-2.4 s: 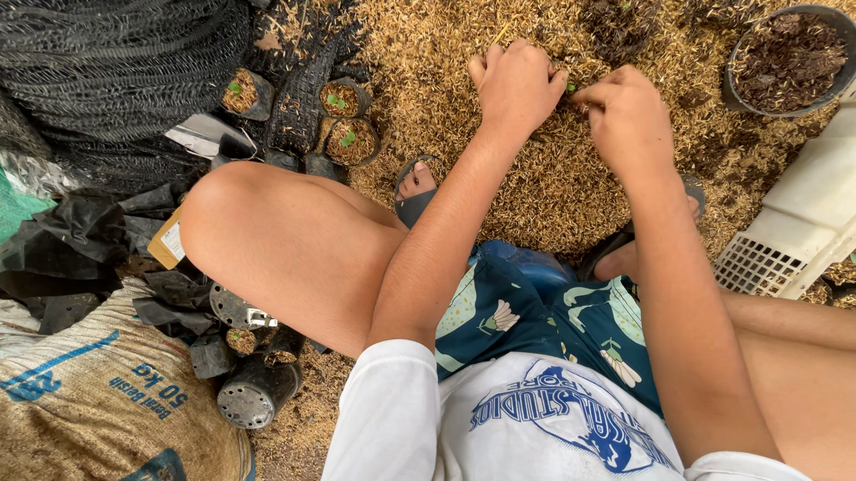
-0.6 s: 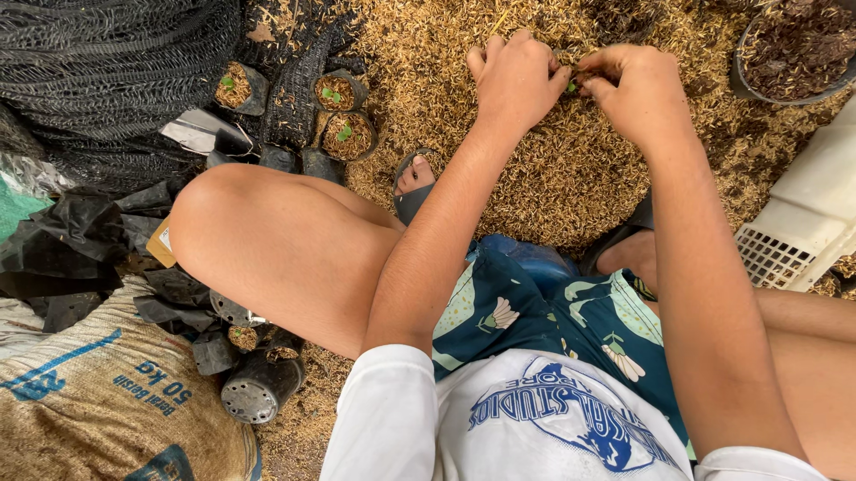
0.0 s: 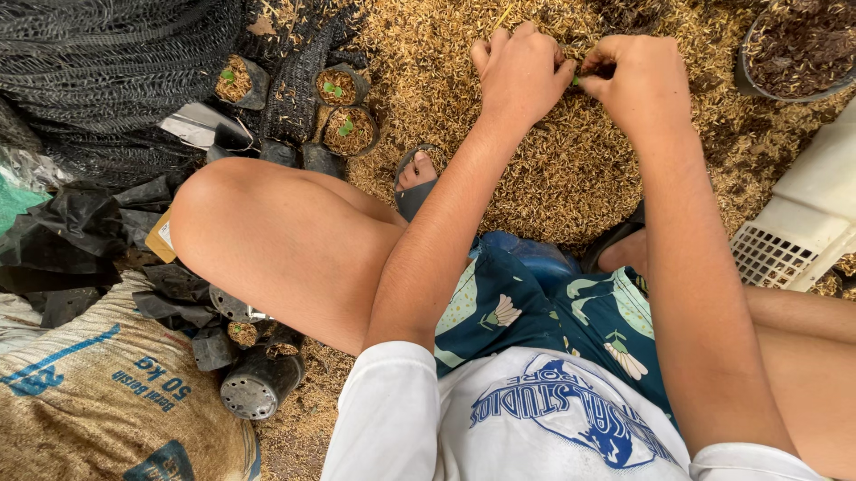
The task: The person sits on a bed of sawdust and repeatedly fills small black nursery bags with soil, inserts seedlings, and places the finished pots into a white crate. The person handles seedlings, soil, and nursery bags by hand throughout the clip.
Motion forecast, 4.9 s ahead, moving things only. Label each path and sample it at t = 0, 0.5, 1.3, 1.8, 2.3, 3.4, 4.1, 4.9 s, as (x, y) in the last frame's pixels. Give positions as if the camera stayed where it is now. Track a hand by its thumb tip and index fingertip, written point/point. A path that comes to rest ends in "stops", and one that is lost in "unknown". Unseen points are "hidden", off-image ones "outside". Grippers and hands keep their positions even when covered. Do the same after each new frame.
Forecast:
black nursery bag with seedling: (574, 81) (573, 84) (552, 91) (558, 77) (567, 77) (562, 92) (561, 95) (557, 79)
left hand: (569, 69)/(555, 67) (569, 70)/(554, 68) (553, 83)/(535, 80) (553, 69)/(535, 66) (565, 68)/(548, 63) (540, 95)/(534, 97) (530, 90)/(540, 72) (544, 98)/(537, 76)
right hand: (586, 81)/(589, 63) (671, 60)/(674, 48) (787, 61)/(796, 33) (583, 81)/(579, 70) (581, 82)/(580, 66) (569, 109)/(567, 99) (573, 96)/(564, 79) (568, 105)/(581, 72)

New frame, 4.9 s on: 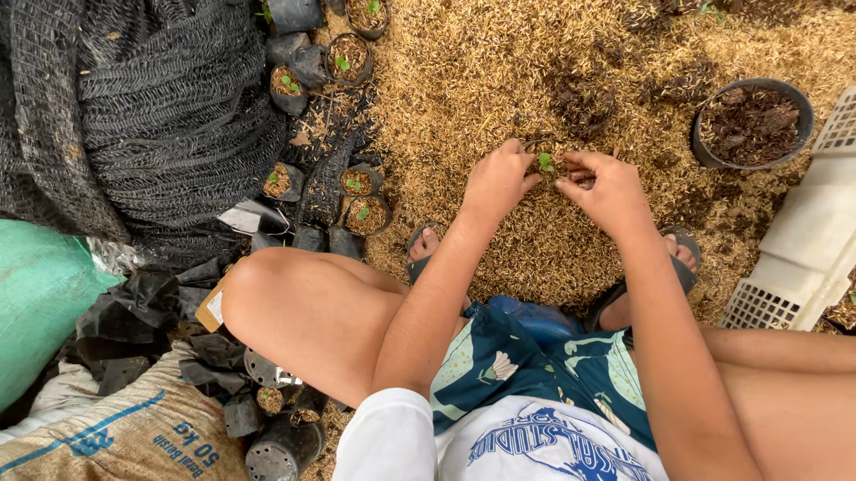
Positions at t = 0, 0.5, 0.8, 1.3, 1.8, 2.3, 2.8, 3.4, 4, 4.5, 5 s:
left hand: (536, 181)/(529, 164) (536, 193)/(535, 180) (524, 176)/(527, 174) (508, 169)/(503, 158) (531, 186)/(527, 184) (530, 173)/(536, 140) (524, 177)/(529, 157) (537, 180)/(534, 158) (533, 173)/(531, 169) (523, 151)/(503, 135) (530, 142)/(525, 135)
right hand: (557, 186)/(565, 159) (556, 197)/(555, 181) (551, 189)/(548, 181) (533, 256)/(540, 237) (540, 205)/(547, 180) (572, 156)/(576, 137) (575, 178)/(576, 165) (552, 187)/(563, 168) (555, 186)/(552, 177) (556, 183)/(558, 177) (541, 215)/(570, 197)

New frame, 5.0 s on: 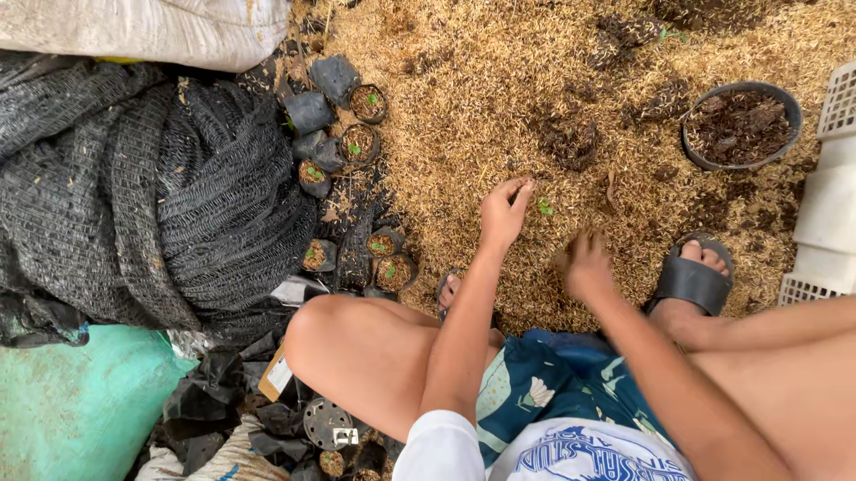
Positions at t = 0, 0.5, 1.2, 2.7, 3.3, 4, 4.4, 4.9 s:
black nursery bag with seedling: (546, 207) (551, 207) (555, 215) (554, 212) (543, 214) (517, 206) outside outside
left hand: (532, 180)/(527, 175) (522, 185)/(515, 164) (529, 228)/(523, 220) (542, 219)/(537, 200) (524, 209)/(498, 210) (499, 193)/(492, 182) (461, 141)/(464, 116) (445, 220)/(449, 199)
right hand: (560, 244)/(585, 221) (555, 181)/(548, 173) (582, 228)/(585, 208) (566, 202)/(558, 193) (541, 247)/(534, 236) (546, 192)/(546, 192) outside outside

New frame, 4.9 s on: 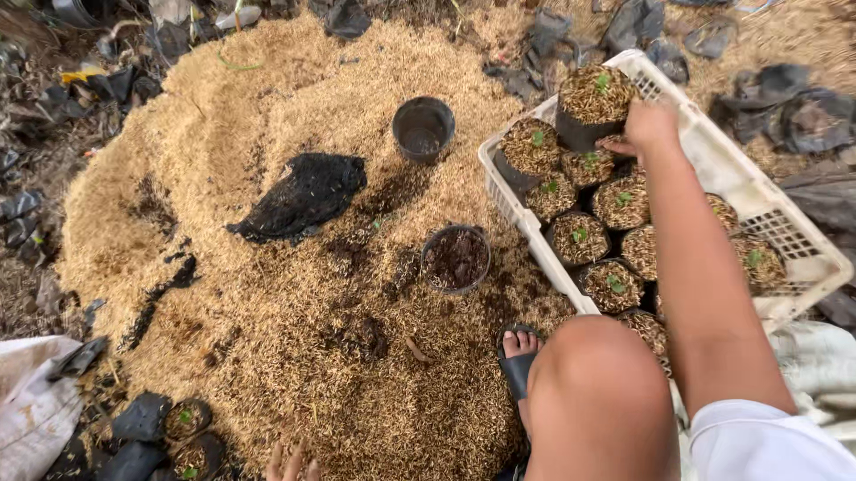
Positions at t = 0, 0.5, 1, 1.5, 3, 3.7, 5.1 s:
black nursery bag with seedling: (595, 104) (592, 126) (591, 126) (590, 127) (564, 154) (567, 126) (567, 126)
left hand: (326, 449)/(317, 429) (310, 467)/(296, 453) outside/(310, 467) outside/(322, 469) (588, 190)/(593, 168) (450, 240)/(454, 215) outside
right hand: (633, 91)/(627, 97) (618, 131)/(608, 150) (615, 128)/(614, 156) (611, 131)/(616, 157) (598, 232)/(597, 231) (596, 198)/(597, 187) (512, 115)/(508, 97)

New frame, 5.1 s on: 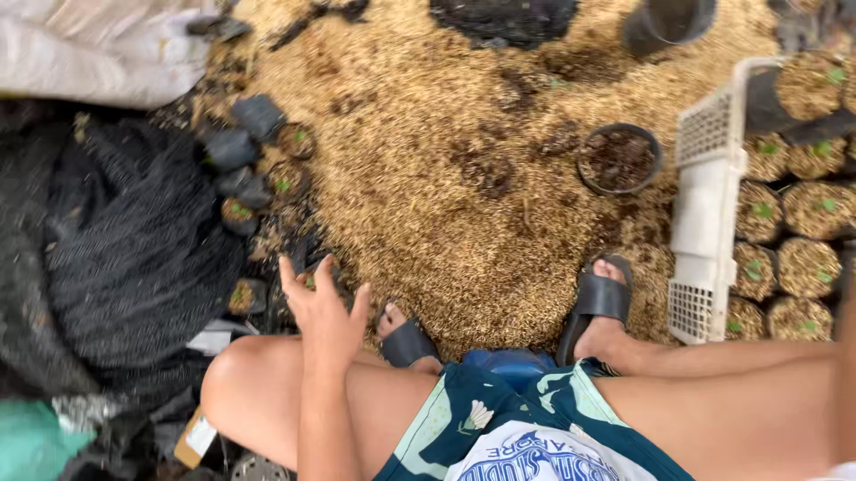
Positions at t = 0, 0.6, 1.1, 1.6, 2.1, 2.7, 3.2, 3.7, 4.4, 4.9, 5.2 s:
left hand: (365, 287)/(323, 257) (359, 292)/(328, 260) (307, 296)/(290, 265) (311, 296)/(302, 265) (373, 291)/(351, 256) (448, 289)/(420, 251) (450, 288)/(420, 253) (454, 297)/(428, 266) (426, 263)/(381, 248) (469, 217)/(421, 209) (461, 195)/(420, 198)
right hand: (824, 44)/(826, 23) outside (830, 224)/(835, 220) (837, 233)/(821, 228) (793, 250)/(781, 243) (723, 220)/(711, 213) (675, 206)/(666, 199) (716, 203)/(706, 197) (540, 147)/(556, 120) (458, 196)/(486, 181) (465, 193)/(484, 176)

